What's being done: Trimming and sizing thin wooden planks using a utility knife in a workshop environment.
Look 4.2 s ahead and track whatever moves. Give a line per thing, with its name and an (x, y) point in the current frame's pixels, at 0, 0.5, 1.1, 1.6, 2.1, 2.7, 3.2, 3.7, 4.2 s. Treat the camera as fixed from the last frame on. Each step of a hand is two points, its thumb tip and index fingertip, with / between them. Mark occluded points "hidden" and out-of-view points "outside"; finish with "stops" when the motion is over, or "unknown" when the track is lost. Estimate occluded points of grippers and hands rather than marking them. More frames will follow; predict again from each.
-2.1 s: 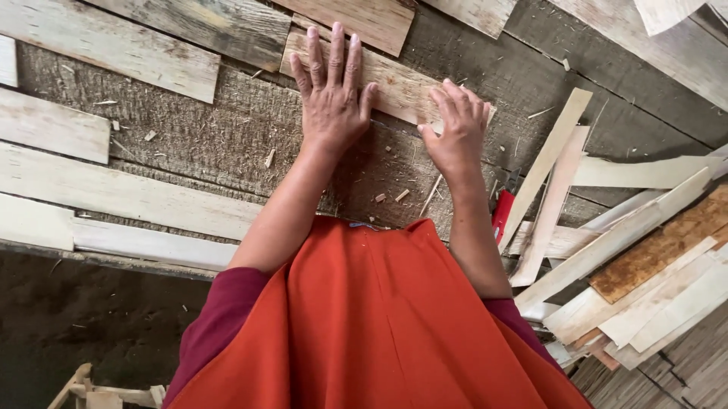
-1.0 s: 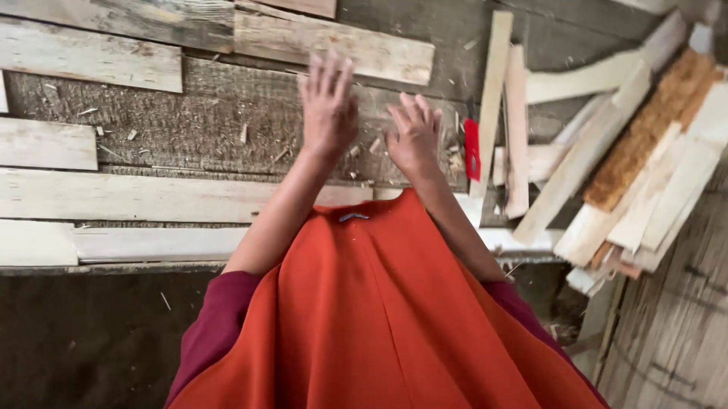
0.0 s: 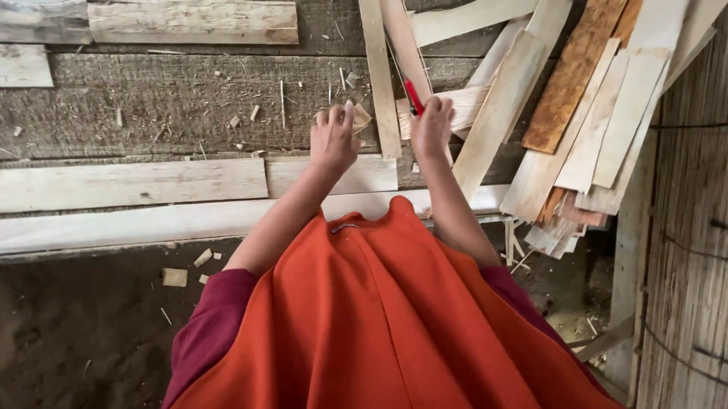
red utility knife: (414, 98) (446, 86) (493, 108) (502, 124) (548, 108) (471, 85) (455, 73) (414, 71) (454, 50)
wide plank with brown stain: (498, 114) (498, 114) (498, 114) (531, 109) (511, 101) (414, 80) (384, 74) (378, 85) (388, 96)
long pinkish plank: (408, 55) (408, 55) (408, 55) (408, 55) (467, 71) (460, 53) stops
small tan wood block: (359, 117) (360, 112) (443, 107) (452, 108) (427, 80) stops
left hand: (359, 143)/(348, 105) (355, 125)/(351, 117) (430, 140)/(439, 102) (436, 136)/(448, 105) (481, 130)/(470, 93) (405, 87)/(408, 85) (381, 83)/(380, 68) (366, 88)/(351, 60) (376, 113)/(374, 80)
right hand: (417, 116)/(426, 107) (434, 113)/(438, 100) (486, 122)/(496, 120) (493, 137)/(506, 138) (512, 118)/(519, 97) (436, 106)/(456, 106) (423, 98)/(427, 98) (405, 83)/(410, 74) (442, 56)/(450, 58)

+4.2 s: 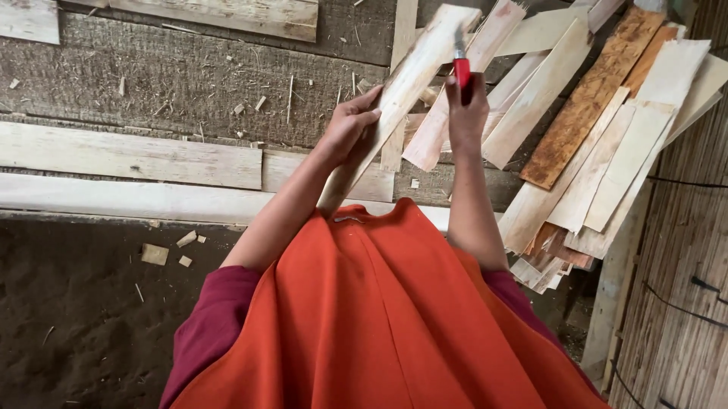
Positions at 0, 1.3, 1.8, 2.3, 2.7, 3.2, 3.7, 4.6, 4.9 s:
red utility knife: (462, 72) (499, 101) (448, 103) (359, 91) (308, 71) (198, 75) (168, 73) (400, 90) (385, 73)
wide plank with brown stain: (392, 105) (382, 48) (326, 82) (266, 96) (252, 99) (270, 105) (268, 111) (257, 109) (264, 112)
long narrow beige wood strip: (402, 57) (402, 57) (402, 57) (402, 57) (402, 57) (402, 57) (402, 57) (403, 71) (386, 50)
left hand: (378, 119)/(381, 87) (392, 127)/(383, 132) (306, 95)/(308, 97) (236, 110)/(198, 96) (230, 98)/(186, 82) (237, 110)/(196, 81) (236, 111)/(188, 84) (334, 134)/(328, 89) (329, 138)/(331, 98)
right hand: (450, 75)/(458, 79) (486, 85)/(490, 89) (425, 98)/(435, 95) (344, 108)/(351, 102) (296, 86)/(305, 80) (201, 83)/(207, 70) (173, 76)/(175, 61) (383, 102)/(409, 92) (370, 81)/(382, 69)

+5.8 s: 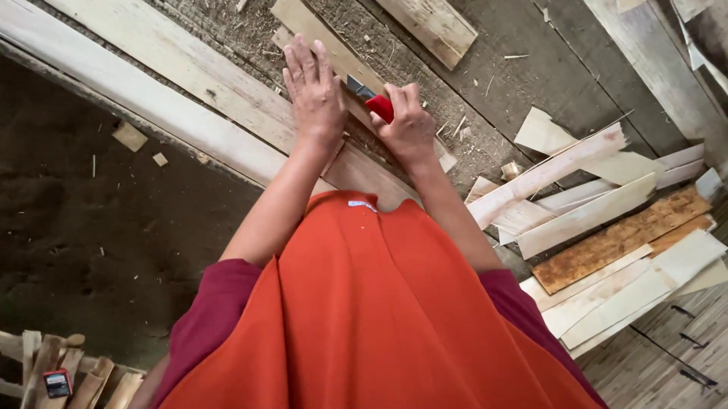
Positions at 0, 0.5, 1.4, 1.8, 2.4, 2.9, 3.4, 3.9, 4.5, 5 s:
red utility knife: (377, 105) (383, 104) (443, 149) (457, 158) (454, 155) (437, 153) (471, 149) (440, 153) (411, 86) (328, 35)
wide plank with brown stain: (350, 114) (358, 113) (356, 116) (351, 116) (352, 116) (350, 117) (350, 118) (350, 116) (362, 124) (357, 123)
long narrow beige wood strip: (355, 74) (363, 71) (365, 91) (364, 95) (366, 94) (364, 90) (362, 92) (364, 89) (370, 93) (321, 50)
left hand: (332, 78)/(316, 42) (352, 76)/(323, 35) (393, 120)/(352, 74) (392, 121)/(350, 75) (394, 123)/(352, 76) (396, 125)/(340, 74) (396, 125)/(342, 73) (398, 126)/(345, 72) (395, 122)/(347, 69) (385, 110)/(336, 67)
right hand: (378, 112)/(389, 87) (380, 111)/(396, 86) (424, 163)/(449, 143) (439, 168)/(450, 154) (430, 163)/(446, 154) (426, 164)/(444, 147) (452, 159)/(459, 147) (422, 163)/(440, 148) (407, 96)/(409, 83) (333, 42)/(339, 39)

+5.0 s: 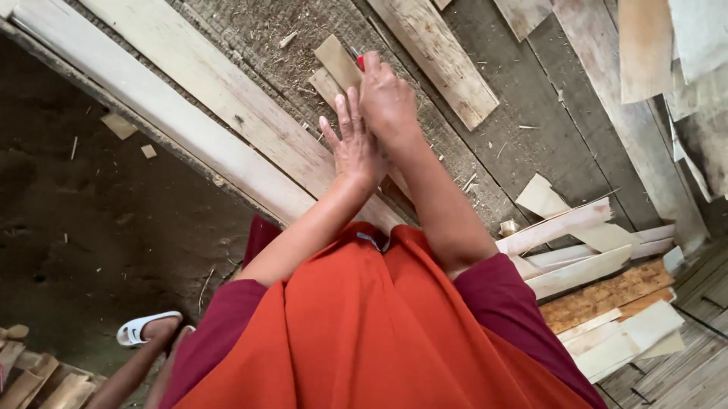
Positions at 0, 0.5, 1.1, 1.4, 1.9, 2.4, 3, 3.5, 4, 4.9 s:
red utility knife: (361, 62) (366, 75) (391, 108) (402, 124) (408, 133) (415, 151) (413, 160) (413, 166) (422, 177) (424, 185)
wide plank with brown stain: (370, 148) (370, 146) (370, 146) (370, 150) (367, 147) (364, 146) (350, 141) (343, 140) (345, 139) (338, 130)
long narrow beige wood strip: (347, 74) (346, 74) (375, 113) (379, 120) (378, 118) (374, 114) (365, 109) (357, 107) (359, 109) (353, 109)
left hand: (398, 141)/(360, 92) (403, 153)/(363, 94) (398, 154)/(360, 93) (402, 150)/(359, 95) (400, 148)/(353, 88) (394, 148)/(349, 87) (377, 156)/(360, 106) (382, 154)/(360, 104) (391, 155)/(364, 103) (394, 172)/(377, 121)
right hand: (365, 69)/(369, 68) (374, 90)/(379, 83) (395, 116)/(402, 115) (393, 135)/(411, 132) (402, 143)/(420, 142) (425, 163)/(427, 159) (421, 172)/(423, 171) (422, 173)/(423, 178) (429, 186)/(431, 190) (431, 194)/(434, 195)

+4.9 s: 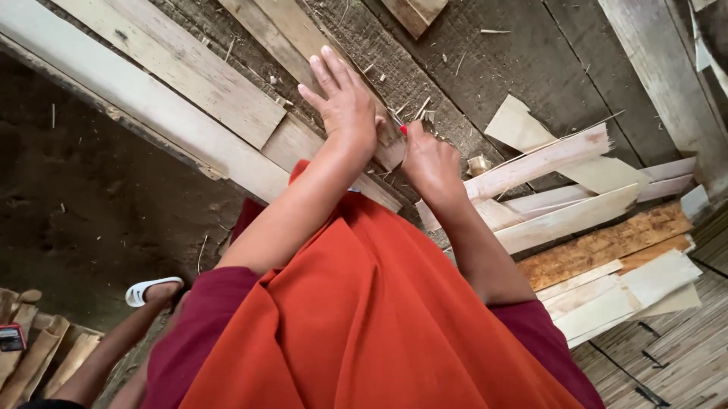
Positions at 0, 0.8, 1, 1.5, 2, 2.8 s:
red utility knife: (403, 130) (420, 155) (428, 163) (433, 173) (409, 125) (438, 170)
wide plank with brown stain: (296, 73) (306, 77) (303, 73) (310, 68) (332, 72) (330, 60)
long narrow beige wood strip: (309, 43) (317, 47) (318, 46) (325, 36) (330, 42) (475, 89)
left hand: (368, 117)/(341, 57) (379, 119)/(347, 58) (380, 119)/(344, 57) (390, 120)/(349, 55) (308, 93)/(320, 61) (337, 81)/(360, 94)
right hand: (411, 139)/(416, 140) (425, 163)/(431, 171) (436, 171)/(439, 180) (435, 176)/(438, 184) (405, 125)/(413, 127) (435, 146)/(423, 156)

